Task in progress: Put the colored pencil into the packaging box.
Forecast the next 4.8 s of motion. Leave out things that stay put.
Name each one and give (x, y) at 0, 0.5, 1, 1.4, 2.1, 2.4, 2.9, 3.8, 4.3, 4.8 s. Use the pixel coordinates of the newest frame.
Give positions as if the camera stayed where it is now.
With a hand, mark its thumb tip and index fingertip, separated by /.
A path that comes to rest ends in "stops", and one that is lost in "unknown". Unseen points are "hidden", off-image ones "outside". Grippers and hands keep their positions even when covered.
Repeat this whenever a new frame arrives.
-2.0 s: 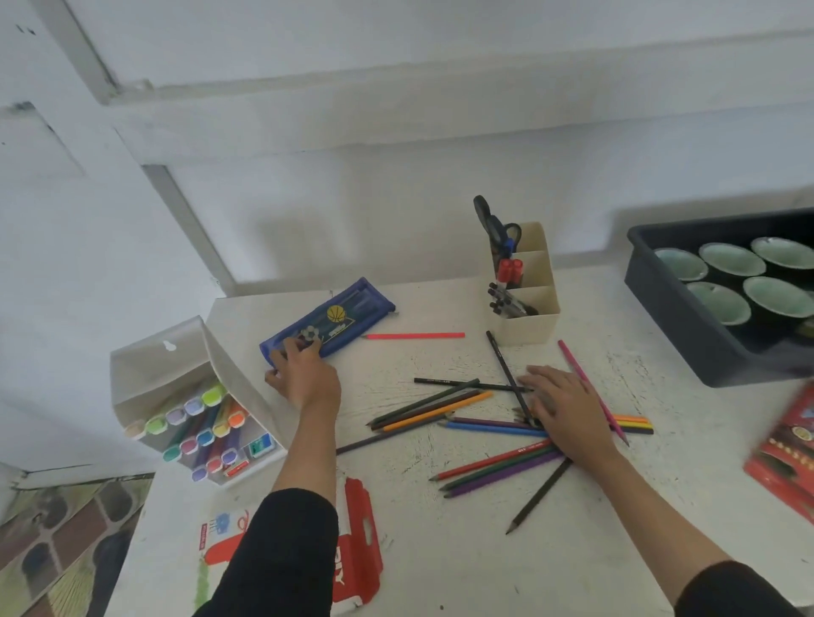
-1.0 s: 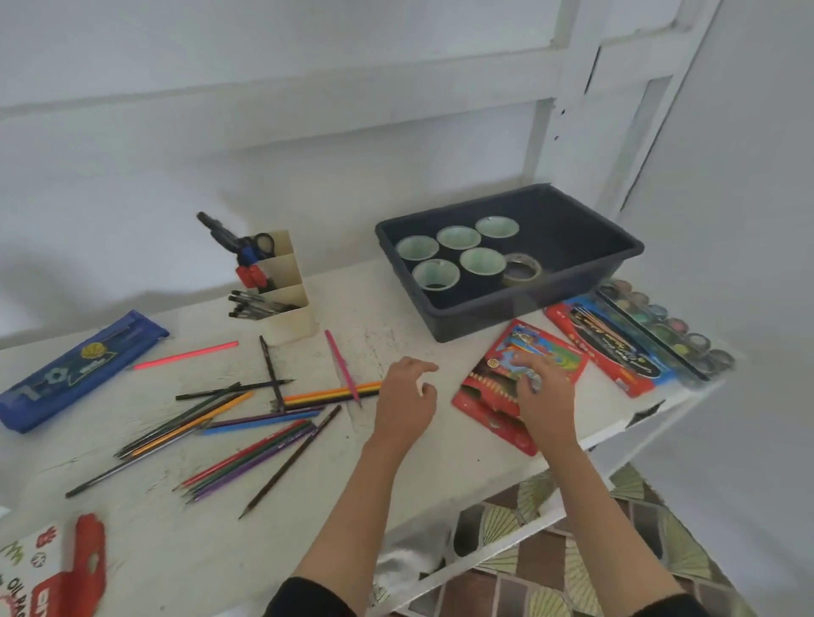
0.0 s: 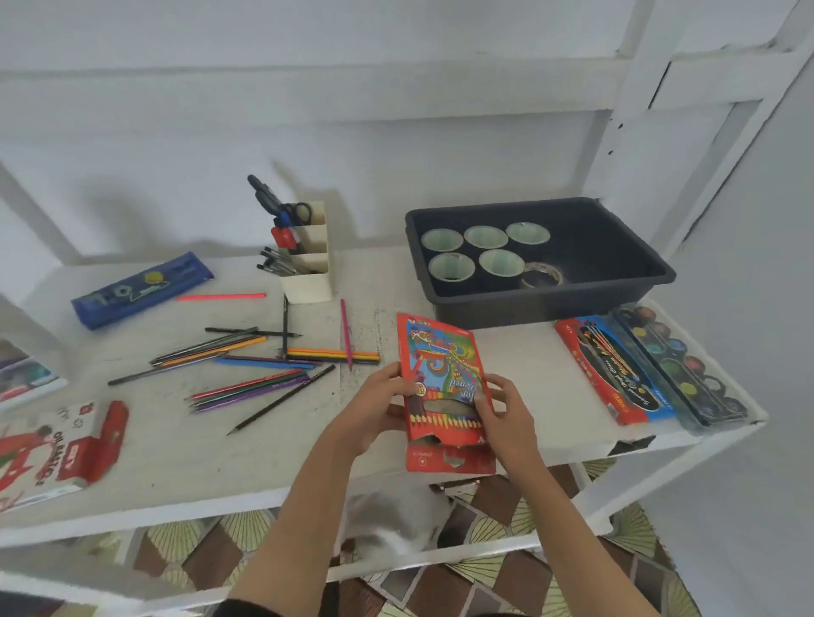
red colored-pencil box: (444, 389) (306, 413) (229, 473) (245, 479) (252, 463) (248, 432) (237, 428) (233, 434) (235, 432) (238, 427)
dark brown pencil: (281, 399) (282, 399) (284, 399) (285, 399) (323, 387) (328, 366) (314, 394) (335, 427) (267, 461) hidden
left hand: (420, 385)/(426, 373) (204, 473)/(190, 390) (183, 555)/(198, 416) (211, 549)/(229, 424) (238, 537)/(235, 425) (209, 510)/(233, 405) (213, 481)/(196, 392) (195, 484)/(177, 422) (202, 476)/(175, 423) (209, 479)/(176, 419)
right hand: (473, 390)/(481, 374) (321, 380)/(324, 362) (212, 418)/(203, 413) (268, 385)/(255, 392) (282, 374)/(275, 363) (327, 342)/(320, 323) (326, 370)/(325, 372) (349, 427)/(343, 419) (294, 462)/(288, 449) (272, 459)/(278, 453)

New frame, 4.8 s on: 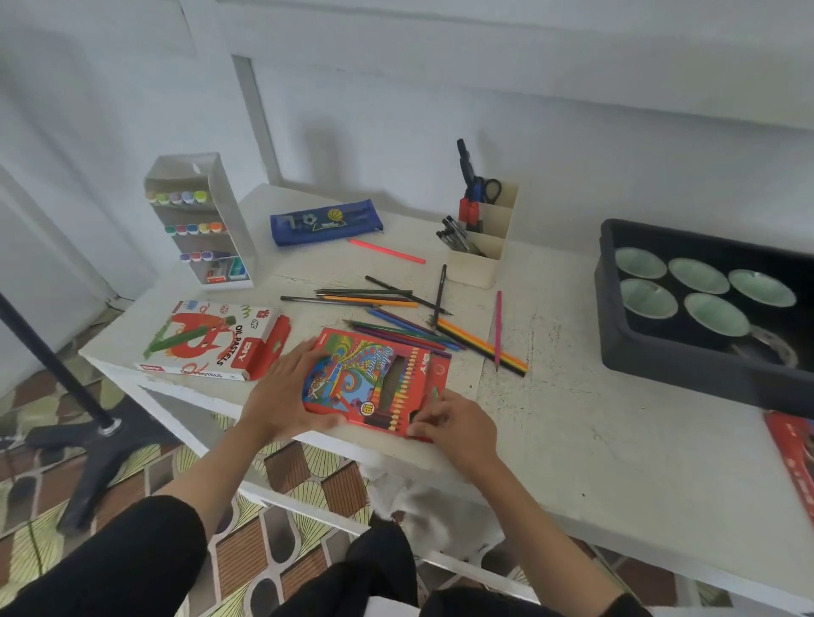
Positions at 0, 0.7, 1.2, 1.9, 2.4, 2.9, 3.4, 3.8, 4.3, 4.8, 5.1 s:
pink pencil: (497, 331) (493, 323) (490, 389) hidden hidden hidden hidden hidden hidden hidden hidden
orange pencil: (483, 342) (483, 342) (483, 342) (483, 342) (483, 342) (476, 336) (509, 354) (502, 367) (475, 377) (431, 398) hidden
right hand: (403, 428)/(411, 426) (495, 349)/(500, 352) (522, 403)/(521, 399) (414, 422)/(414, 401) (450, 375)/(438, 363) (485, 350)/(491, 350) (502, 355)/(507, 335) (495, 371)/(534, 330) (487, 369)/(508, 358) (447, 406)/(446, 397) (418, 408)/(417, 403)

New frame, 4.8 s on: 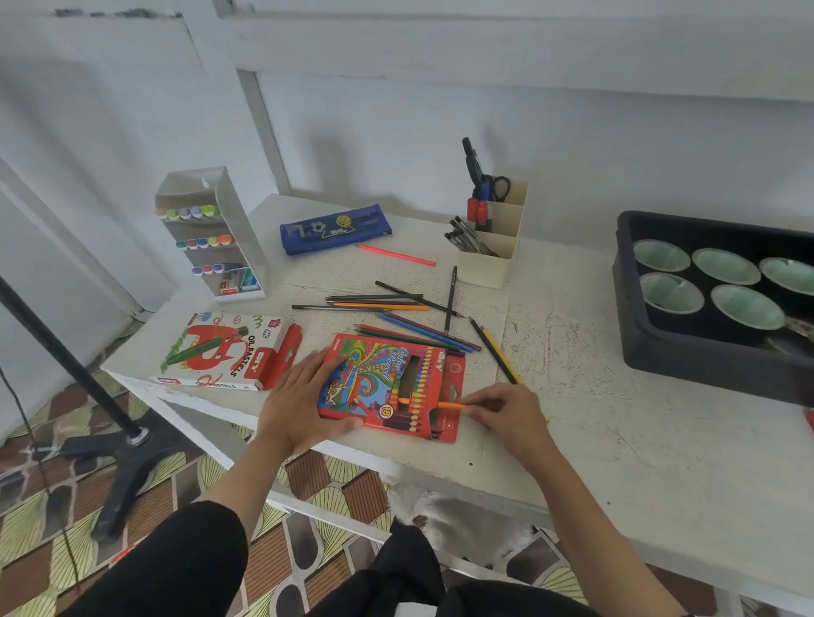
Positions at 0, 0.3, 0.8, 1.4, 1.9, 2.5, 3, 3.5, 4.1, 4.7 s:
yellow pencil: (504, 360) (504, 360) (499, 347) (510, 338) (511, 352) (444, 365) (403, 384) hidden hidden hidden
black pencil: (496, 356) (496, 356) (496, 356) (496, 356) (496, 356) (496, 356) (496, 356) (496, 356) (503, 344) (551, 348)
right hand: (462, 411)/(460, 402) (431, 414)/(430, 410) (500, 356)/(499, 354) (506, 359)/(514, 364) (541, 345)/(526, 353) (485, 385)/(472, 375) (429, 407)/(432, 400) (455, 389)/(449, 384) (514, 364)/(519, 364) (561, 344)/(550, 342)

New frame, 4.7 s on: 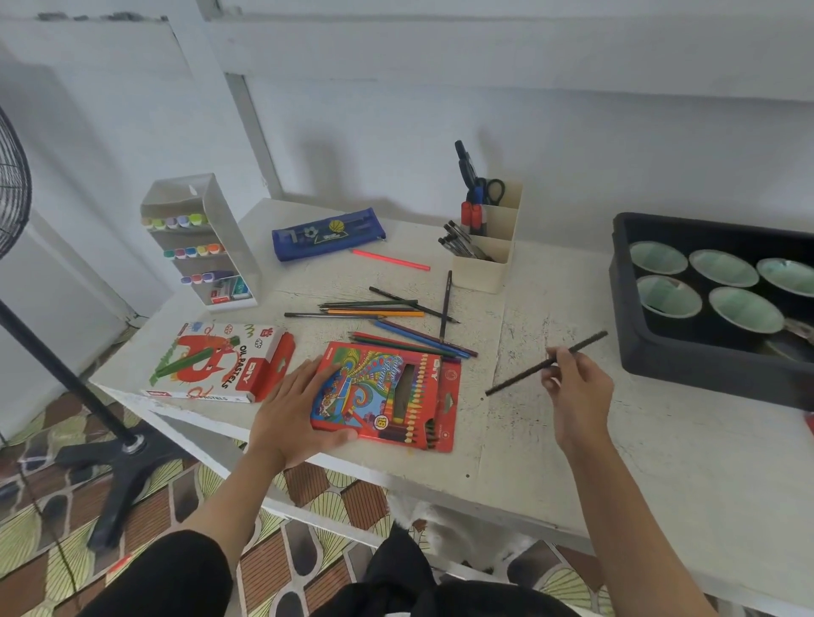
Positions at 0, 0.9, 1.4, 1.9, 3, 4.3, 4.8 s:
black pencil: (546, 364) (452, 384) (435, 399) (445, 390) hidden hidden hidden
dark navy pencil: (446, 305) (446, 305) (446, 305) (446, 305) (446, 305) (492, 381) (490, 381)
right hand: (557, 351)/(547, 349) (489, 385)/(480, 375) (457, 403)/(441, 386) (465, 397)/(461, 387) (471, 325)/(471, 335) (534, 404)/(535, 411) (532, 404)/(532, 407)

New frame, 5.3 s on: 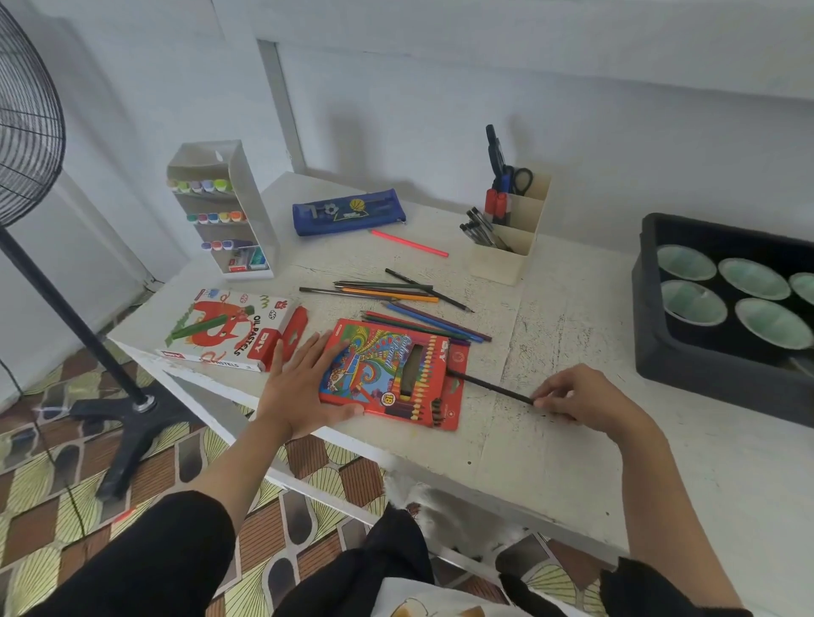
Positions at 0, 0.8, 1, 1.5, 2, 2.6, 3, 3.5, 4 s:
black pencil: (429, 290) (429, 290) (429, 290) (429, 290) (458, 298) (501, 361) (503, 382) (437, 385) hidden
right hand: (535, 406)/(532, 405) (442, 394)/(446, 365) (450, 387)/(457, 359) (471, 300)/(472, 297) (493, 323)/(497, 326) (552, 378)/(550, 378) (558, 393)/(557, 392) (451, 386)/(448, 380) (442, 386)/(444, 381)

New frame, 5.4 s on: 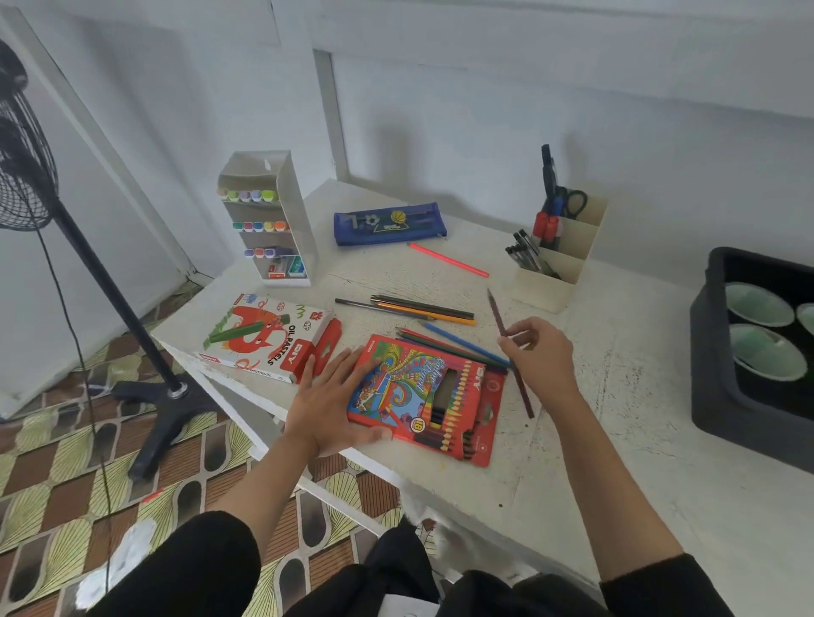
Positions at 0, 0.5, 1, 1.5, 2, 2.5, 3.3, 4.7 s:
maroon pencil: (510, 352) (548, 398) (536, 390) (469, 406) hidden hidden hidden hidden
blue pencil: (464, 343) (464, 343) (464, 343) (464, 343) (464, 343) (452, 338) (469, 312) (490, 396)
right hand: (500, 335)/(507, 334) (589, 377)/(587, 371) (572, 390)/(575, 382) (477, 406)/(476, 399) (479, 410)/(487, 404) (471, 335)/(470, 334) (476, 323)/(478, 322) (531, 399)/(533, 393)

